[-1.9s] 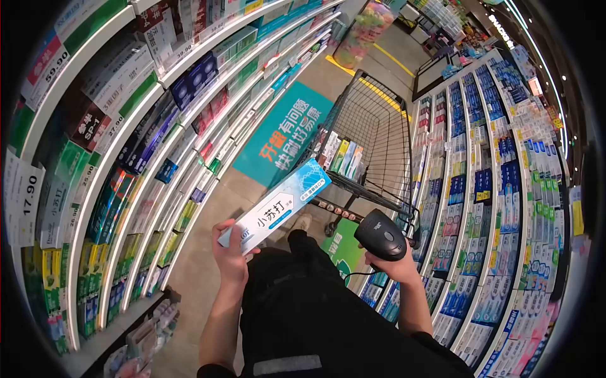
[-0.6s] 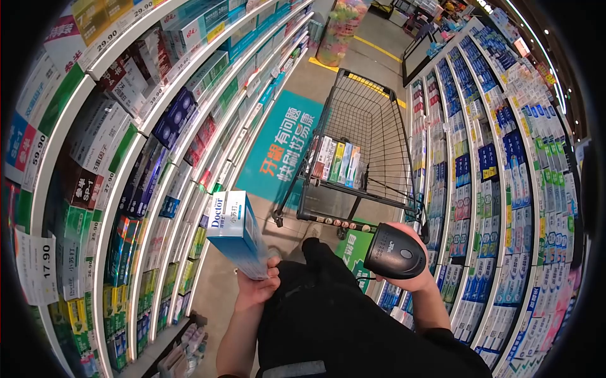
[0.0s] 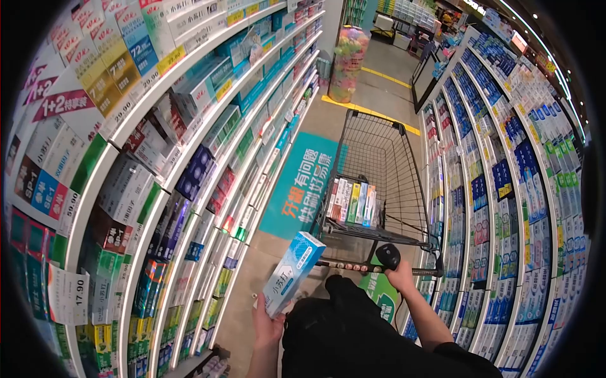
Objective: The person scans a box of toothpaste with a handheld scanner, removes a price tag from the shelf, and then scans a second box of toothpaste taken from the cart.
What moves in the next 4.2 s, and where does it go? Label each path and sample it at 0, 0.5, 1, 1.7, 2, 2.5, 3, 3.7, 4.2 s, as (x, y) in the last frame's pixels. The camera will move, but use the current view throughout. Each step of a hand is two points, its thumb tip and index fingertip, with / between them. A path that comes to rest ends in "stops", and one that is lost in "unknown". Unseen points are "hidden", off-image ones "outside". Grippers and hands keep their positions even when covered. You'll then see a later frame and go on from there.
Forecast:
blue and white toothpaste box: (291, 273) (295, 282) (337, 283) (363, 294) (373, 296) (379, 292) (390, 286) (384, 286) (356, 306)
black handheld barcode scanner: (388, 256) (393, 254) (405, 251) (406, 254) (412, 255) stops
black wire shopping cart: (377, 189) (383, 191) (398, 190) (396, 197) (397, 197) (407, 191) (409, 188) (404, 191) (395, 201)
left hand: (258, 294)/(270, 289) (264, 304)/(278, 297) (316, 310)/(325, 301) (340, 336)/(336, 329) (346, 344)/(344, 331) (354, 333)/(352, 326) (365, 321)/(363, 315) (357, 324)/(356, 318) (324, 348)/(327, 337)
right hand: (389, 271)/(391, 263) (393, 266)/(395, 262) (404, 264)/(403, 262) (409, 267)/(407, 262) (414, 268)/(411, 262) (416, 267)/(417, 260) (420, 265)/(420, 258) (412, 266)/(418, 258) (411, 264)/(413, 257)

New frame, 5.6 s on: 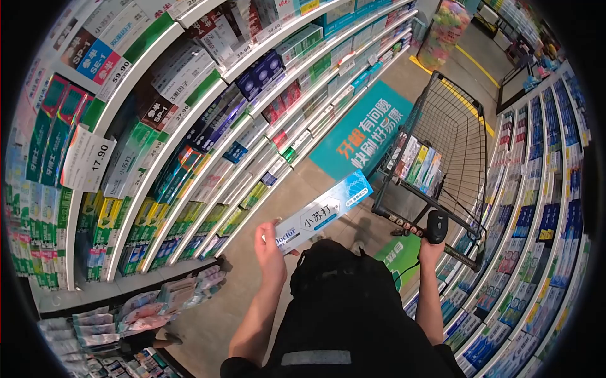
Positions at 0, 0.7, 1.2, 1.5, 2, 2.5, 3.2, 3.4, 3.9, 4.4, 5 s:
blue and white toothpaste box: (322, 213) (332, 213) (344, 229) (343, 245) (349, 262) (360, 266) (363, 272) (362, 276) (295, 304) (234, 328) (239, 327)
black handheld barcode scanner: (437, 227) (430, 230) (430, 233) (425, 237) (431, 235) (432, 237) (430, 239) (430, 239) (423, 233) (404, 257) (379, 309)
black wire shopping cart: (437, 161) (443, 162) (444, 166) (441, 171) (447, 179) (452, 181) (452, 182) (450, 185) (430, 191) (407, 217) (396, 256)
left hand: (266, 224)/(278, 222) (276, 220)/(286, 221) (292, 240)/(302, 239) (297, 262)/(305, 260) (309, 288)/(314, 282) (321, 292)/(326, 287) (324, 300)/(328, 293) (321, 303)/(326, 296) (252, 328)/(262, 320) (204, 341)/(213, 336) (206, 331)/(215, 329)
right hand: (426, 239)/(427, 230) (419, 234)/(428, 231) (422, 241)/(430, 232) (422, 246)/(429, 232) (426, 247)/(431, 237) (428, 248)/(434, 238) (430, 250)/(435, 236) (429, 250)/(436, 235) (419, 245)/(425, 237) (396, 266)/(405, 259) (374, 313)/(383, 308)

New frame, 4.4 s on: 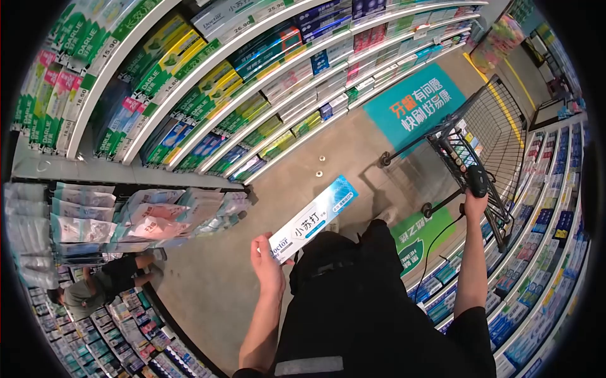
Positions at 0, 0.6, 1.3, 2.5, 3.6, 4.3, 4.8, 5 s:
blue and white toothpaste box: (312, 219) (323, 215) (335, 216) (446, 172) (484, 161) (490, 169) stops
black handheld barcode scanner: (476, 181) (456, 228) (459, 241) (483, 247) (518, 278) (520, 247) (518, 209) (520, 207)
black wire shopping cart: (475, 153) (472, 177) (478, 183) (522, 179) (529, 190) (541, 196) (545, 189) (546, 187)
left hand: (260, 237)/(272, 234) (269, 221)/(279, 221) (281, 217)/(291, 219) (421, 153)/(417, 161) (481, 146)/(473, 148) (492, 151)/(482, 156) (488, 153)/(479, 157) (486, 151)/(476, 155)
right hand: (469, 188)/(476, 186) (450, 233)/(460, 228) (452, 247)/(464, 242) (476, 252)/(483, 247) (515, 272)/(514, 278) (515, 245)/(524, 248) (515, 219)/(520, 210) (516, 217)/(522, 209)

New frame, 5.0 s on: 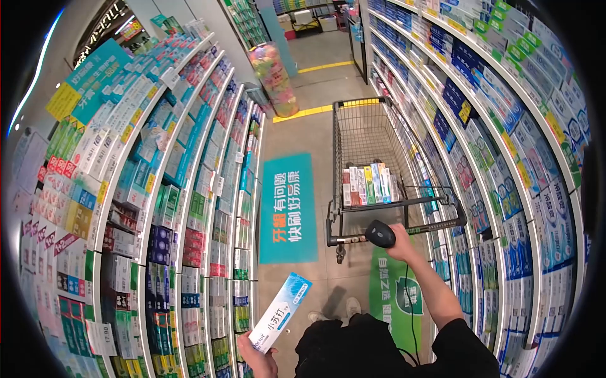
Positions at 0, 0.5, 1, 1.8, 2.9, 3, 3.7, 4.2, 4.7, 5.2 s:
blue and white toothpaste box: (279, 313) (284, 302) (271, 259) (250, 226) (227, 238) (227, 237) (241, 187) (259, 174) (250, 167) (233, 171)
black handheld barcode scanner: (380, 234) (378, 233) (355, 229) (320, 223) (297, 211) (300, 209) (309, 173) (345, 142) (345, 138) (330, 152)
black wire shopping cart: (381, 172) (372, 167) (350, 160) (327, 140) (297, 146) (298, 142) (311, 106) (313, 103) (308, 106) (296, 110)
left hand: (239, 336)/(249, 332) (244, 325)/(254, 322) (232, 279)/(243, 278) (214, 245)/(225, 245) (201, 262)/(211, 261) (200, 263)/(209, 261) (213, 204)/(220, 206) (228, 191)/(237, 192) (219, 181)/(227, 183) (203, 187)/(211, 187)
right hand: (387, 245)/(383, 232) (386, 244)/(381, 231) (367, 241)/(364, 226) (322, 221)/(318, 210) (302, 212)/(296, 202) (308, 209)/(300, 200) (318, 176)/(312, 168) (355, 146)/(353, 142) (344, 151)/(351, 137) (322, 167)/(333, 152)

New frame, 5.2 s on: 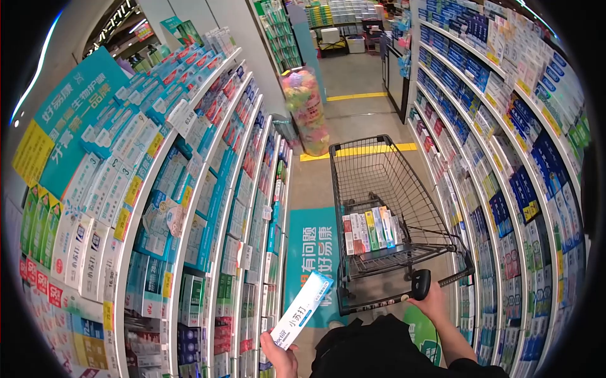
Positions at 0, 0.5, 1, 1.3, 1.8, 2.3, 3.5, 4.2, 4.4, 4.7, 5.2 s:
blue and white toothpaste box: (301, 310) (294, 302) (312, 270) (328, 253) (315, 209) (301, 173) (336, 134) (344, 138) (345, 136) (346, 133) (346, 130)
black handheld barcode scanner: (420, 284) (415, 274) (418, 237) (417, 211) (415, 180) (410, 154) (394, 109) (389, 98) stops
black wire shopping cart: (384, 219) (383, 213) (393, 179) (397, 158) (386, 141) (373, 120) (373, 84) (368, 80) stops
left hand: (262, 335)/(271, 330) (253, 316)/(263, 314) (273, 291)/(282, 289) (293, 276)/(301, 274) (284, 229)/(291, 229) (272, 187)/(279, 189) (321, 143)/(323, 147) (335, 147)/(338, 151) (336, 144)/(338, 149) (337, 140)/(339, 144) (335, 138)/(338, 143)
right hand: (409, 302)/(425, 286) (403, 290)/(418, 274) (408, 252)/(421, 236) (411, 225)/(422, 210) (412, 189)/(417, 182) (406, 164)/(411, 154) (399, 114)/(397, 109) (394, 103)/(391, 98) stops

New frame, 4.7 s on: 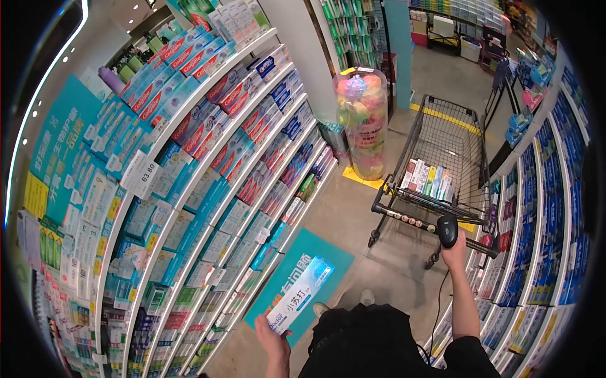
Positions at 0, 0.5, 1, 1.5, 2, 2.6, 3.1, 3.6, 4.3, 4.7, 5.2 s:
blue and white toothpaste box: (299, 296) (302, 292) (298, 291) (299, 292) (292, 297) (215, 305) (208, 317) (207, 337) (204, 342) (203, 343) (223, 349)
black handheld barcode scanner: (447, 231) (447, 231) (447, 231) (447, 232) (446, 235) (434, 261) (417, 289) (384, 303) (364, 320) (364, 327) (358, 336)
black wire shopping cart: (438, 174) (433, 175) (434, 173) (435, 174) (433, 177) (409, 211) (398, 233) (381, 259) (359, 282) (354, 284) (350, 287)
left hand: (260, 316)/(269, 313) (261, 312)/(271, 310) (257, 311)/(268, 309) (257, 311)/(267, 308) (252, 316)/(262, 314) (187, 327)/(196, 323) (182, 335)/(190, 332) (185, 352)/(193, 349) (185, 355)/(192, 352) (182, 357)/(191, 353) (198, 357)/(206, 355)
right hand: (447, 241)/(449, 233) (447, 242)/(449, 233) (446, 241)/(449, 232) (447, 244)/(449, 232) (445, 245)/(448, 236) (429, 273)/(436, 263) (410, 300)/(418, 291) (383, 315)/(387, 305) (362, 332)/(368, 322) (363, 338)/(369, 328) (356, 345)/(361, 336)

